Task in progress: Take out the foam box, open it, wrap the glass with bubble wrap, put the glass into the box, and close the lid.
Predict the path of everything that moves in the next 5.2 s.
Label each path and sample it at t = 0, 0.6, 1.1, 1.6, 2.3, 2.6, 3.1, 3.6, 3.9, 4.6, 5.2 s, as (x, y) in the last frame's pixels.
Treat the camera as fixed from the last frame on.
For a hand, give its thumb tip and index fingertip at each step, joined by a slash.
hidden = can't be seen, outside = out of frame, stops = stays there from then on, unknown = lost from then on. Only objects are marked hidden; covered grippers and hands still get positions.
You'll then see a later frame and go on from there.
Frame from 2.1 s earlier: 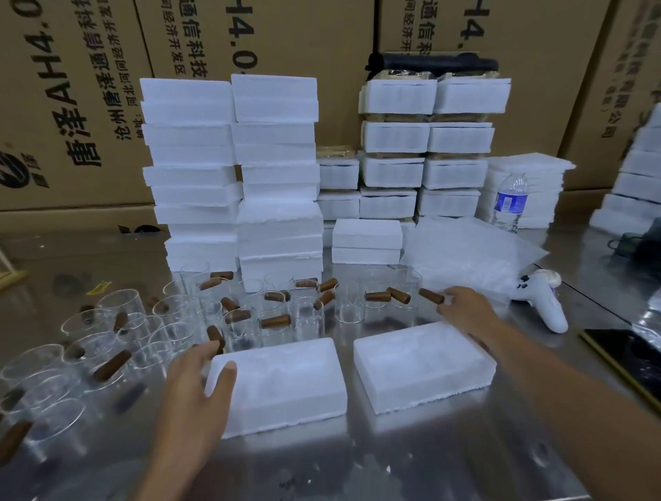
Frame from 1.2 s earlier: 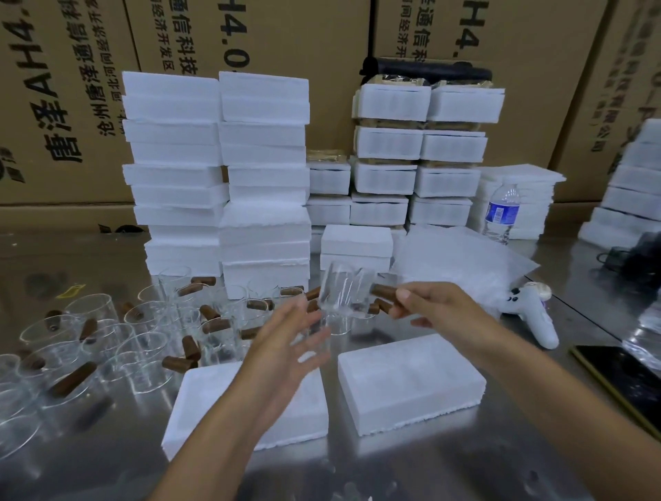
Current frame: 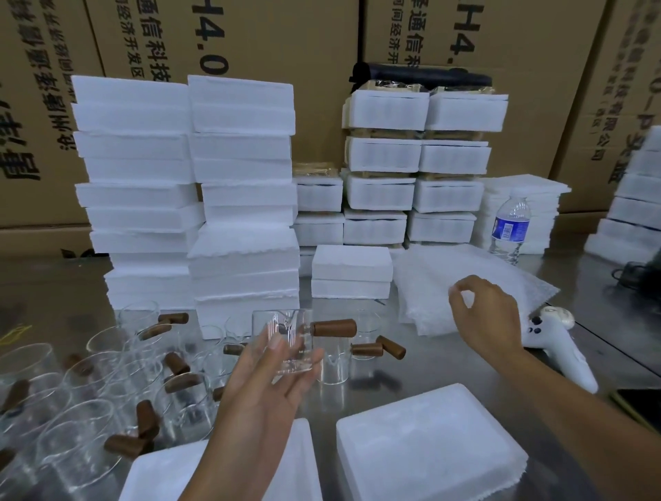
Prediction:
glass cup with wooden handle: (285, 339) (221, 322) (307, 358) (384, 372) (446, 337) (419, 347) (364, 361) (348, 354) (323, 377) (295, 377) (296, 370)
bubble wrap bag: hidden (305, 384) (338, 422) (338, 422) (307, 388) (363, 391) (337, 384) (386, 378) (405, 380) (348, 321) (329, 312)
left hand: (289, 338)/(292, 323) (205, 324)/(232, 307) (316, 367)/(309, 324) (424, 420)/(371, 335) (357, 385)/(363, 393) (336, 366)/(349, 377) (375, 392)/(390, 406) (301, 310)/(270, 272) (322, 350)/(318, 315) (270, 380)/(301, 320) (299, 384)/(282, 329)
right hand: (456, 285)/(454, 288) (340, 475)/(317, 451) (376, 373)/(371, 332) (433, 378)/(418, 370) (465, 384)/(457, 397) (460, 376)/(446, 376) (380, 388)/(395, 416) (395, 386)/(374, 366) (346, 398)/(344, 400) (391, 347)/(382, 365) (392, 283)/(386, 321)

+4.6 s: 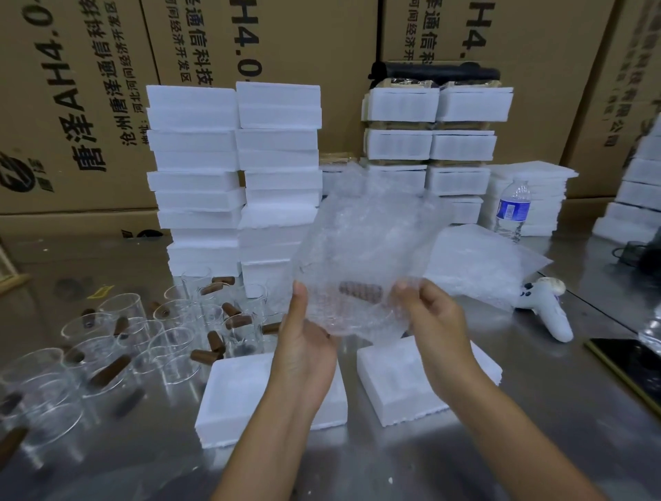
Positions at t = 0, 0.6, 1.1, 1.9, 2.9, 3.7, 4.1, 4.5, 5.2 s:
glass cup with wooden handle: (328, 294) (329, 292) (350, 287) (351, 301) (367, 319) (366, 323) (358, 314) (360, 315) (352, 303)
bubble wrap bag: (364, 258) (351, 253) (365, 256) (361, 269) (385, 301) (371, 308) (360, 306) (360, 308) (357, 300)
left hand: (317, 280)/(330, 264) (332, 295)/(318, 268) (351, 286)/(339, 262) (353, 298)/(345, 278) (384, 332)/(381, 302) (385, 345)/(360, 278) (374, 326)/(358, 286) (382, 337)/(356, 278) (369, 308)/(352, 294)
right hand: (394, 278)/(387, 289) (395, 236)/(390, 260) (418, 225)/(387, 228) (390, 275)/(383, 283) (388, 310)/(389, 284) (363, 306)/(365, 289) (371, 287)/(360, 303) (372, 300)/(365, 295) (398, 276)/(385, 268)

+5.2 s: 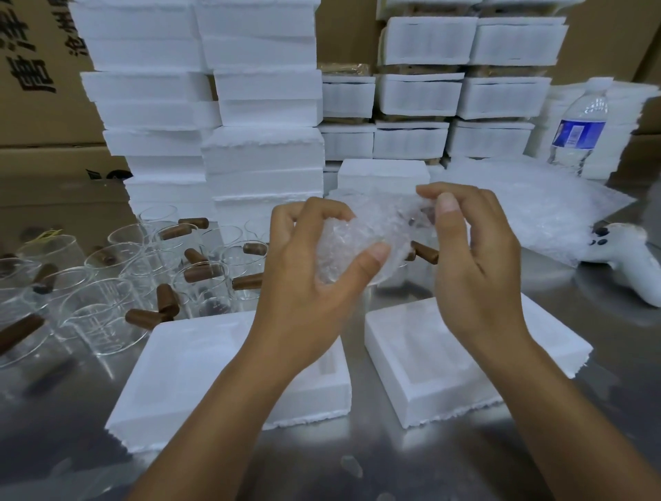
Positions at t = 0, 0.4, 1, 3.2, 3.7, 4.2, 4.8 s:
glass cup with wooden handle: (362, 244) (383, 257) (433, 290) (368, 295) hidden hidden hidden
bubble wrap bag: (370, 238) (385, 255) (433, 288) (371, 294) hidden hidden hidden
white foam box lid: (229, 376) (229, 376) (229, 376) hidden (427, 261) (417, 279) (414, 281)
left hand: (392, 246)/(364, 221) (411, 283)/(394, 226) (440, 337)/(434, 256) unknown
right hand: (442, 195)/(418, 184) (425, 233)/(415, 237) (434, 229)/(431, 257) (467, 238)/(467, 251) unknown

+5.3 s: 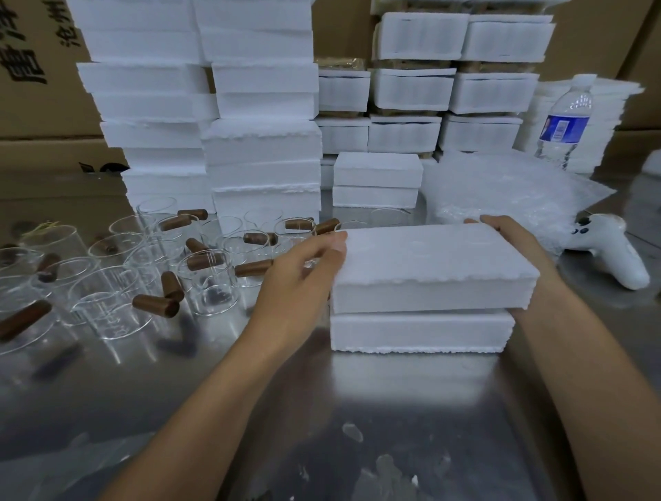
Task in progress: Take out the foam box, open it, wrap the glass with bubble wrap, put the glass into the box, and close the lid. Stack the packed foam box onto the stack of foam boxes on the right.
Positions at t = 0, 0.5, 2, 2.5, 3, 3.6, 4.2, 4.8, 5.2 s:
white foam box lid: (430, 267) (426, 278) (432, 105) (402, 116) (380, 124) stops
white foam box base: (421, 326) (422, 332) (421, 139) (395, 147) (379, 152) stops
left hand: (341, 238)/(355, 229) (344, 258)/(353, 240) (381, 286)/(377, 294) unknown

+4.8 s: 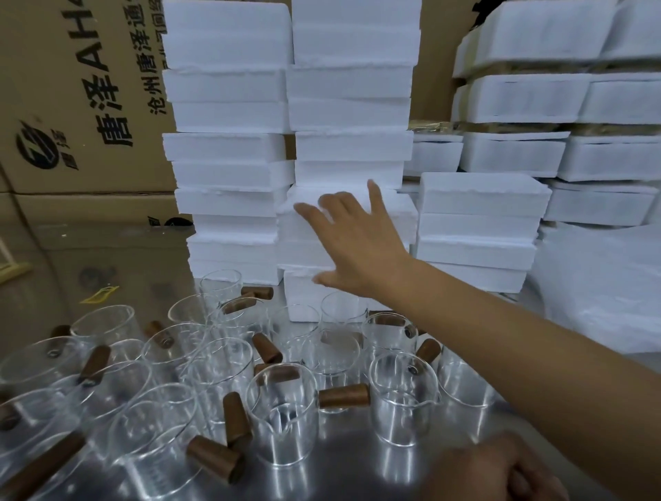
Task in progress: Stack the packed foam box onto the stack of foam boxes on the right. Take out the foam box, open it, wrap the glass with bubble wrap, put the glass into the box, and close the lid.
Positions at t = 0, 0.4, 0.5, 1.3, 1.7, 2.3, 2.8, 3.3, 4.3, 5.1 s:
glass cup with wooden handle: (468, 374) (468, 374) (468, 374) (468, 374) (468, 374) (468, 374) (468, 374) (468, 374) (468, 374) (475, 353)

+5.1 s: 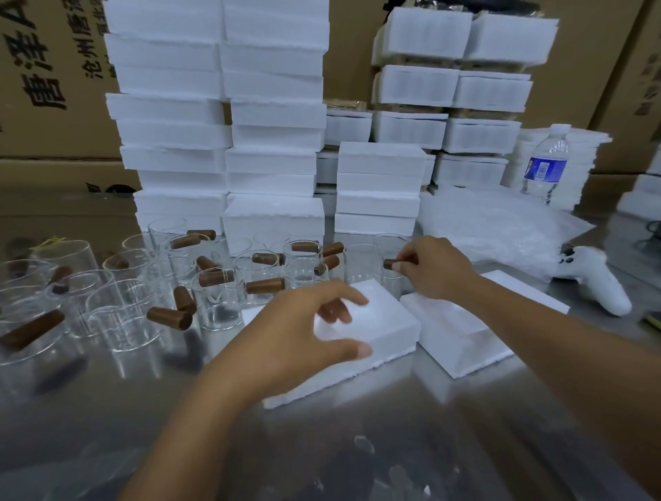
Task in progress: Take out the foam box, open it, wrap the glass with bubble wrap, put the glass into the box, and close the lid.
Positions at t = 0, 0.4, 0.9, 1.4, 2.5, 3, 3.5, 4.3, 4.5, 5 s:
glass cup with wooden handle: (364, 264) (348, 231) (337, 238) (306, 225) (263, 212) (200, 166) (468, 203) (474, 208) (491, 197) (500, 190)
bubble wrap bag: hidden hidden hidden (495, 222) (378, 239) (384, 260) stops
left hand: (379, 348)/(375, 308) (328, 247)/(311, 224) (325, 240)/(337, 239) (294, 234)/(303, 228) (240, 236)/(272, 223) (195, 216)/(213, 190) (505, 217)/(451, 182) (425, 255)/(420, 243) (449, 279)/(422, 280) (414, 263)/(412, 275)
right hand: (394, 259)/(394, 264) (390, 238)/(381, 246) (411, 225)/(399, 231) (497, 232)/(499, 204) (397, 292)/(390, 306) (428, 293)/(400, 293) (481, 237)/(460, 219) (497, 231)/(484, 226) (502, 225)/(498, 222) (505, 219)/(502, 216)

